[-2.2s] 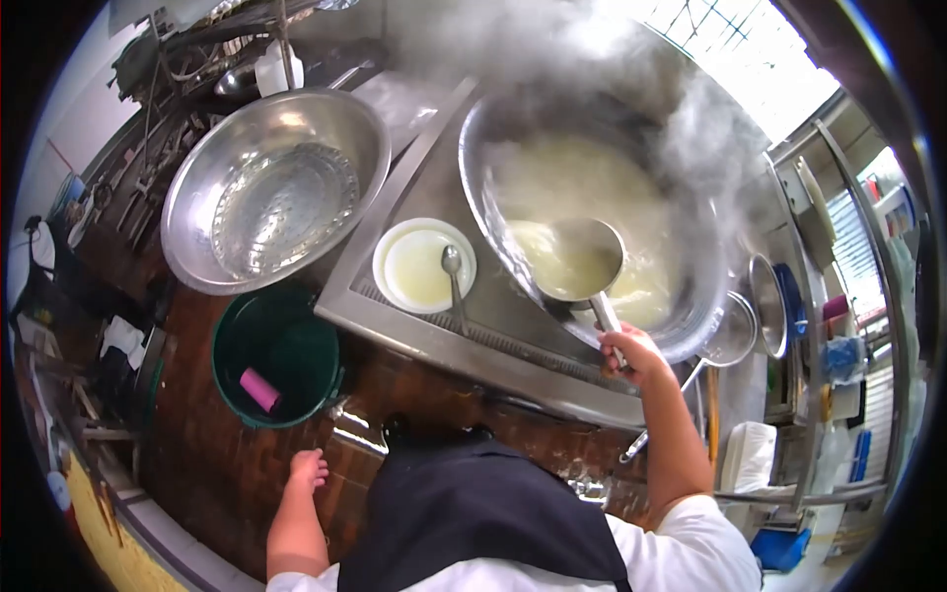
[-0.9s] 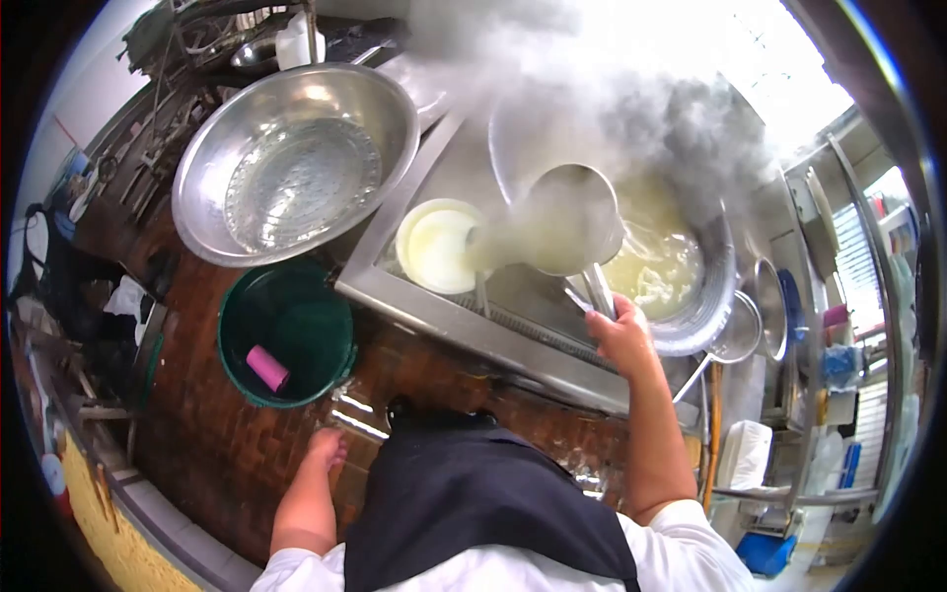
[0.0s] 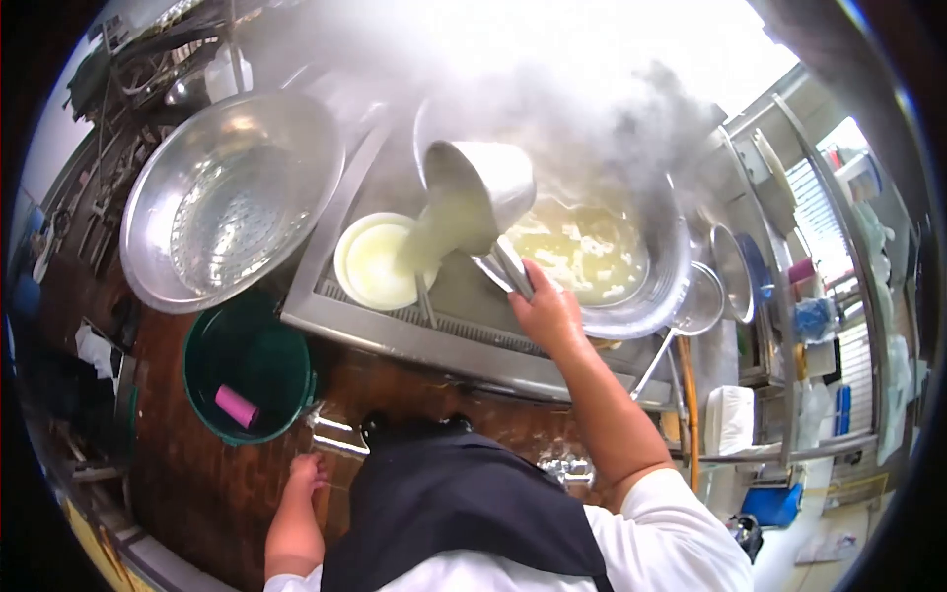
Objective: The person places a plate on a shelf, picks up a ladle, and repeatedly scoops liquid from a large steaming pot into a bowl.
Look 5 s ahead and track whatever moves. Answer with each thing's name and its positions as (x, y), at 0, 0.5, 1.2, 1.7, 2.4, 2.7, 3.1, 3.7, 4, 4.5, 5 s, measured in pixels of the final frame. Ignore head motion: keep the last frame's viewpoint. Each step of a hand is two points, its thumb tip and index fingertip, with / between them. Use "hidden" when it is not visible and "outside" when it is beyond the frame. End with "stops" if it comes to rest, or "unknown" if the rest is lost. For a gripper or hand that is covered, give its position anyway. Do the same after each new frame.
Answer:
large steel ladle: (479, 200) (567, 206) (546, 247) (510, 224) (500, 220) (496, 214) (487, 203) (647, 262) (589, 265) (544, 245) (523, 236)
left hand: (319, 452)/(319, 454) (320, 446)/(321, 450) (327, 463)/(327, 466) (316, 458)/(317, 462) (316, 457)/(317, 460) (317, 457)/(318, 460) (322, 458)/(321, 461) (335, 475)/(336, 478) (337, 472)/(336, 474) (321, 468)/(321, 471) (324, 457)/(324, 461)
right hand: (516, 293)/(528, 259) (589, 288)/(596, 272) (574, 305)/(575, 302) (551, 305)/(549, 298) (540, 310)/(546, 304) (538, 306)/(545, 290) (537, 296)/(544, 270) (649, 311)/(655, 303) (604, 312)/(607, 317) (571, 321)/(569, 314) (540, 328)/(542, 318)

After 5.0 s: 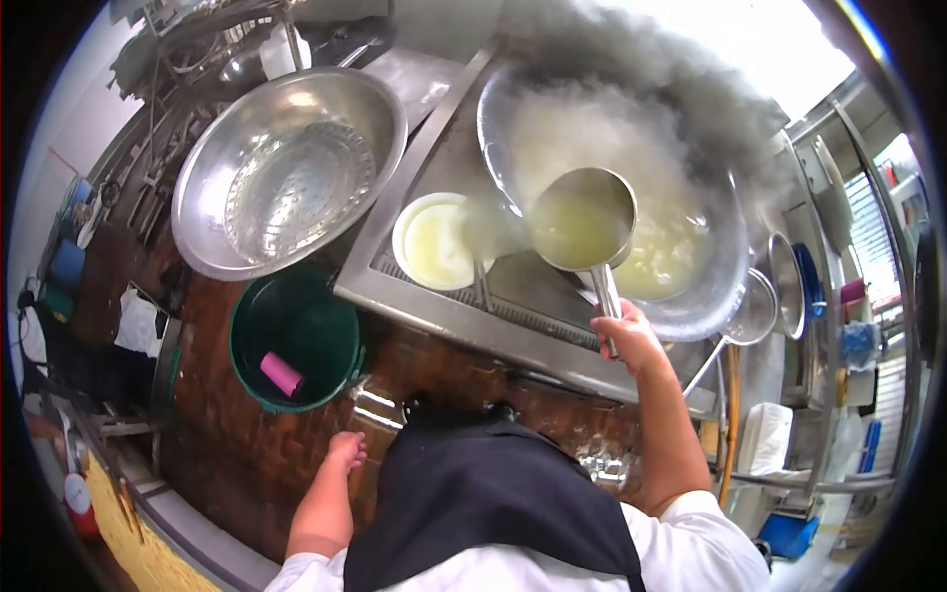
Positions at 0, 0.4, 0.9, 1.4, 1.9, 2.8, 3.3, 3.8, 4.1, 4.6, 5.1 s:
large steel ladle: (586, 225) (582, 224) (574, 219) (553, 205) (665, 237) (603, 233) (574, 214) (560, 206) (555, 199) (614, 195) (686, 263)
left hand: (362, 431)/(363, 434) (362, 440)/(361, 443) (362, 432)/(363, 435) (364, 434)/(363, 436) (368, 425)/(368, 427) (365, 439)/(366, 442) (363, 432)/(363, 433) (361, 435)/(362, 438) (360, 438)/(361, 440) (358, 436)/(358, 437) (363, 458)/(367, 464)
right hand: (596, 321)/(599, 311) (590, 324)/(596, 313) (583, 326)/(593, 313) (577, 313)/(590, 288) (664, 307)/(675, 296) (636, 305)/(632, 301) (609, 303)/(610, 296) (603, 301)/(605, 289) (596, 296)/(601, 278) (636, 283)/(647, 259) (692, 306)/(694, 306)

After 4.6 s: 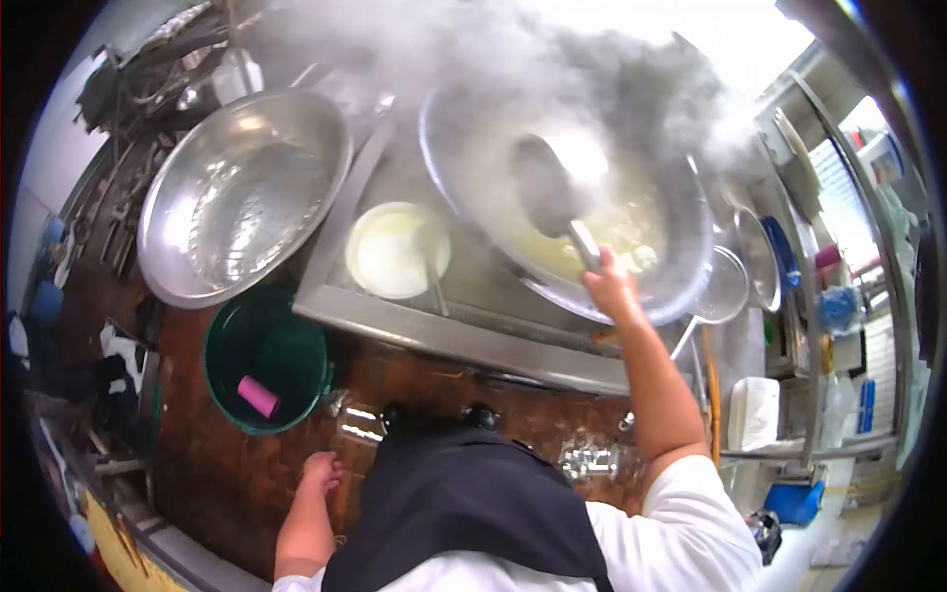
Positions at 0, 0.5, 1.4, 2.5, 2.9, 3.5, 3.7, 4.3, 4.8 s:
large steel ladle: (559, 186) (649, 248) (524, 216) (496, 195) (491, 165) (677, 245) (637, 252) (551, 225) (516, 207)
left hand: (335, 452)/(336, 453) (343, 473)/(347, 479) (347, 463)/(349, 467) (340, 456)/(342, 459) stops
right hand: (590, 273)/(600, 247) (660, 290)/(662, 290) (580, 289)/(574, 277) (552, 284)/(563, 259) (547, 266)/(552, 236) (682, 290)/(685, 286) (645, 296)/(646, 299) (592, 296)/(589, 288) (565, 290)/(563, 284)

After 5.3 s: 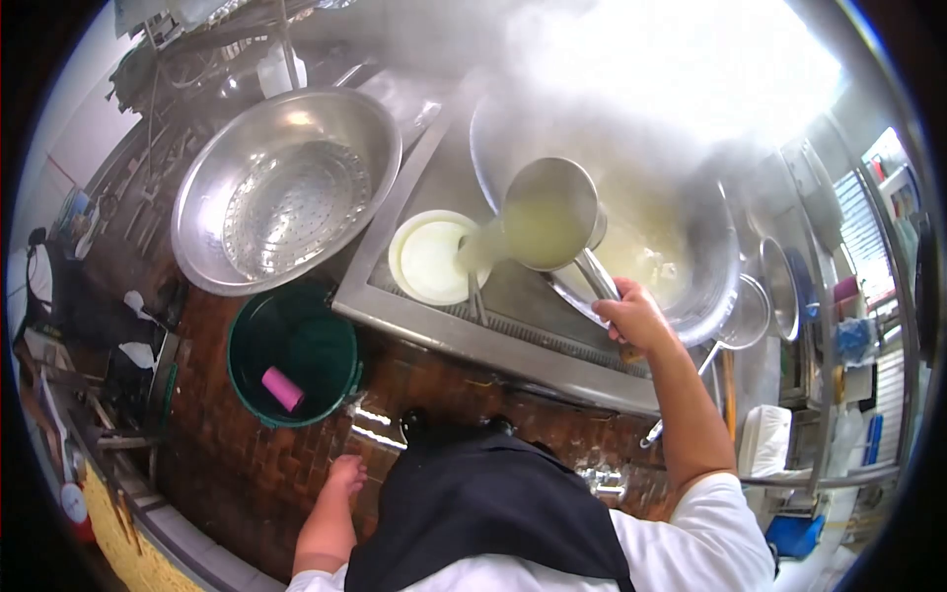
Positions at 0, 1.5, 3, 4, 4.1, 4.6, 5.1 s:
large steel ladle: (555, 219) (690, 275) (567, 229) (554, 218) (551, 217) (536, 204) (555, 184)
left hand: (359, 455)/(360, 456) (364, 462)/(364, 464) (367, 448)/(367, 449) (368, 447)/(369, 449) (368, 448)/(369, 450) (355, 440)/(358, 444) (337, 437)/(338, 440)
right hand: (599, 307)/(597, 294) (689, 319)/(689, 319) (581, 326)/(588, 317) (575, 318)/(584, 307) (574, 317)/(582, 305) (559, 304)/(573, 286) (582, 287)/(597, 265)

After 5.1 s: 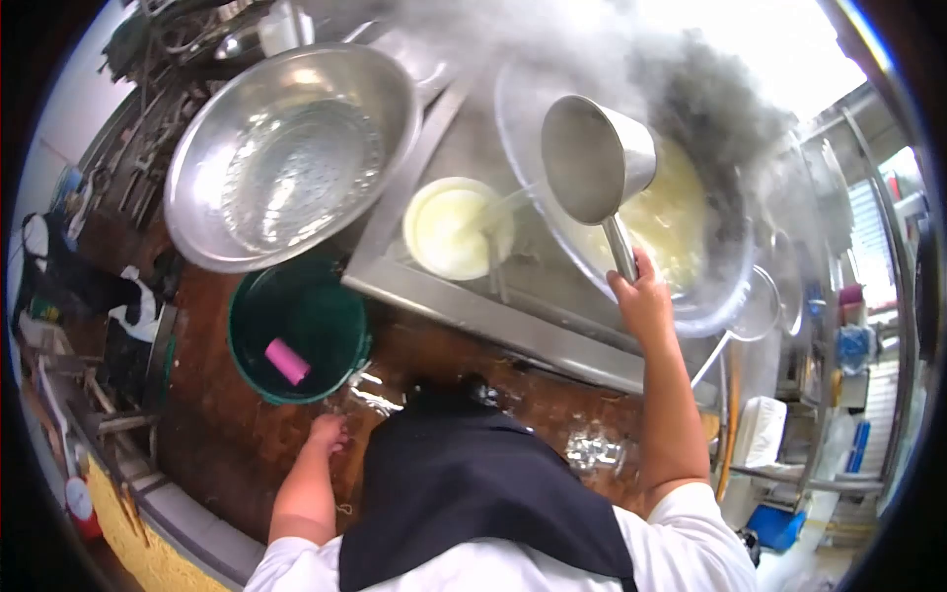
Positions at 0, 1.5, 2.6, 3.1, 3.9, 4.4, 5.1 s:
large steel ladle: (596, 163) (602, 212) (584, 209) (566, 198) (677, 237) (689, 273) (631, 235)
left hand: (345, 415)/(345, 418) (320, 407)/(320, 408) (315, 397)/(318, 400) (318, 394)/(321, 396) (343, 248)/(331, 239) (341, 266)/(332, 259) (333, 425)/(333, 430)
right hand: (618, 274)/(633, 252) (617, 307)/(619, 299) (591, 321)/(600, 304) (582, 319)/(596, 292) (663, 323)/(655, 317) (681, 355)/(683, 352) (646, 292)/(647, 292)

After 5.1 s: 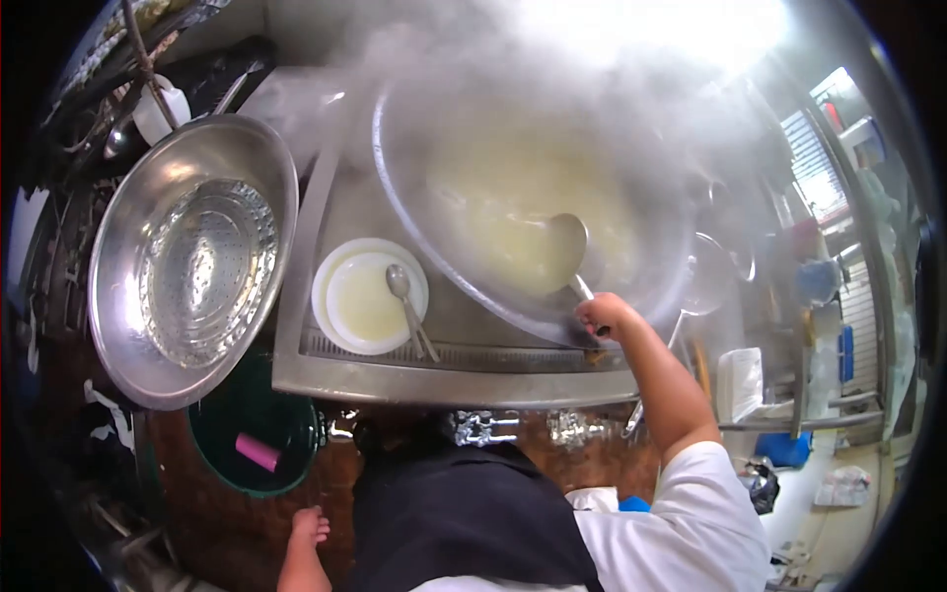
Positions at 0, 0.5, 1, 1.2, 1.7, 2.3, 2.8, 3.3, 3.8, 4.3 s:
large steel ladle: (553, 255) (525, 258) (504, 266) (499, 270) (497, 274) (491, 271) (530, 234) (634, 256) (550, 254) (497, 238)
left hand: (318, 504)/(321, 508) (330, 501)/(330, 503) (314, 491)/(318, 496) (295, 475)/(299, 477) (299, 492)/(302, 494) (290, 464)/(292, 466) (287, 465)/(288, 469) (308, 462)/(309, 466) (304, 450)/(306, 452) (304, 456)/(305, 462)
right hand: (582, 313)/(584, 311) (566, 345)/(561, 334) (528, 373)/(531, 357) (522, 381)/(526, 364) (513, 391)/(520, 370) (511, 399)/(519, 380) (555, 341)/(565, 318) (639, 304)/(641, 303) (578, 323)/(585, 325) (540, 340)/(538, 329)

